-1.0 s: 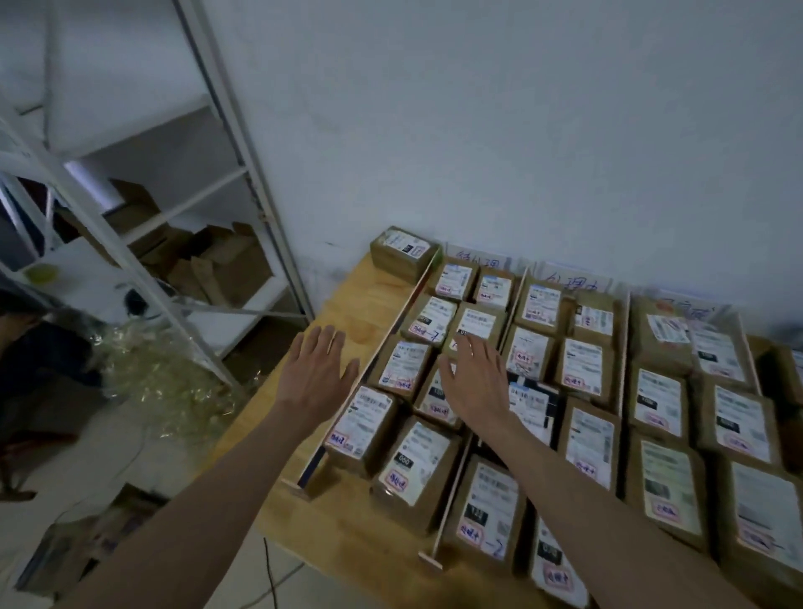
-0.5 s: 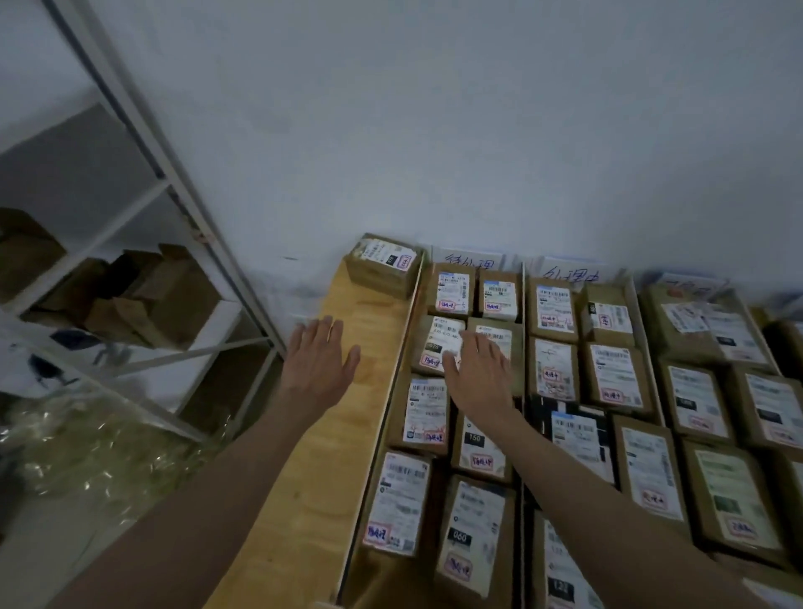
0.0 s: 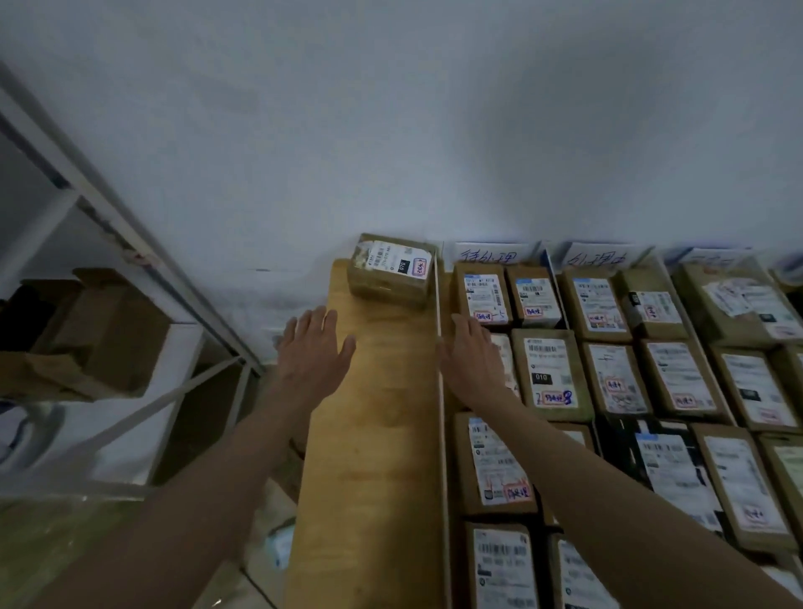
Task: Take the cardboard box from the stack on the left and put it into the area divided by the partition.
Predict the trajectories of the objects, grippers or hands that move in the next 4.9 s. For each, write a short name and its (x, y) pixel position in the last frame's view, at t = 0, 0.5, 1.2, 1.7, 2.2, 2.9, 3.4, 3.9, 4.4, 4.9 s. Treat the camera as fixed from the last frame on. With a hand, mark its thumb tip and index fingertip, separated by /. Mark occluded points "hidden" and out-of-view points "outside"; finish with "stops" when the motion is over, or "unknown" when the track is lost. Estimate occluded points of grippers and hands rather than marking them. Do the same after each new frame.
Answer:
taped cardboard box with white shipping label: (393, 269) (393, 264) (369, 306) (358, 331) (451, 384) outside outside outside outside outside
left hand: (351, 333)/(330, 310) (378, 279)/(372, 263) (362, 300)/(352, 317) (350, 320)/(340, 348) (456, 377)/(427, 410) outside outside outside outside outside
right hand: (441, 339)/(452, 320) (415, 296)/(421, 266) (389, 330)/(393, 314) (431, 339)/(437, 319) (592, 407)/(604, 373) outside outside outside outside outside

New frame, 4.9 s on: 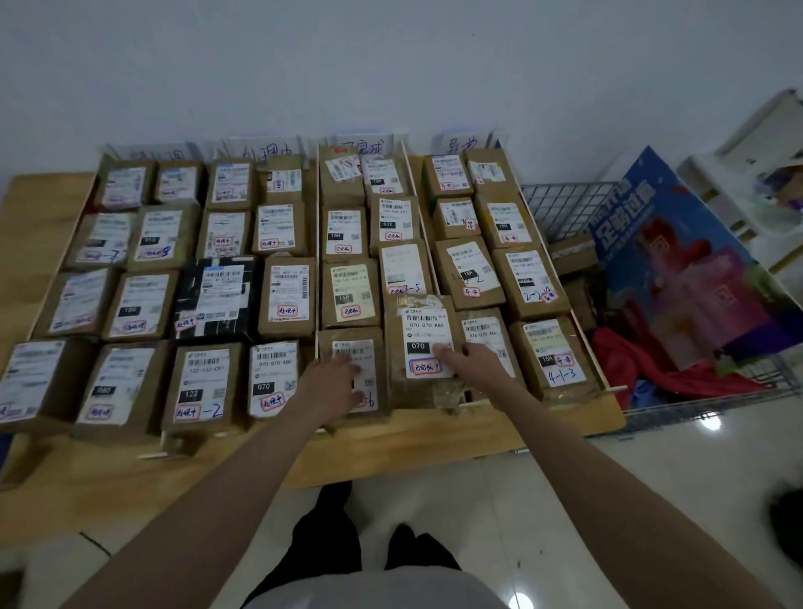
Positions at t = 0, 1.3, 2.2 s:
left hand: (363, 392)/(361, 366) (370, 397)/(346, 343) (278, 413)/(273, 368)
right hand: (434, 346)/(442, 360) (431, 373)/(444, 347) (388, 398)/(399, 358)

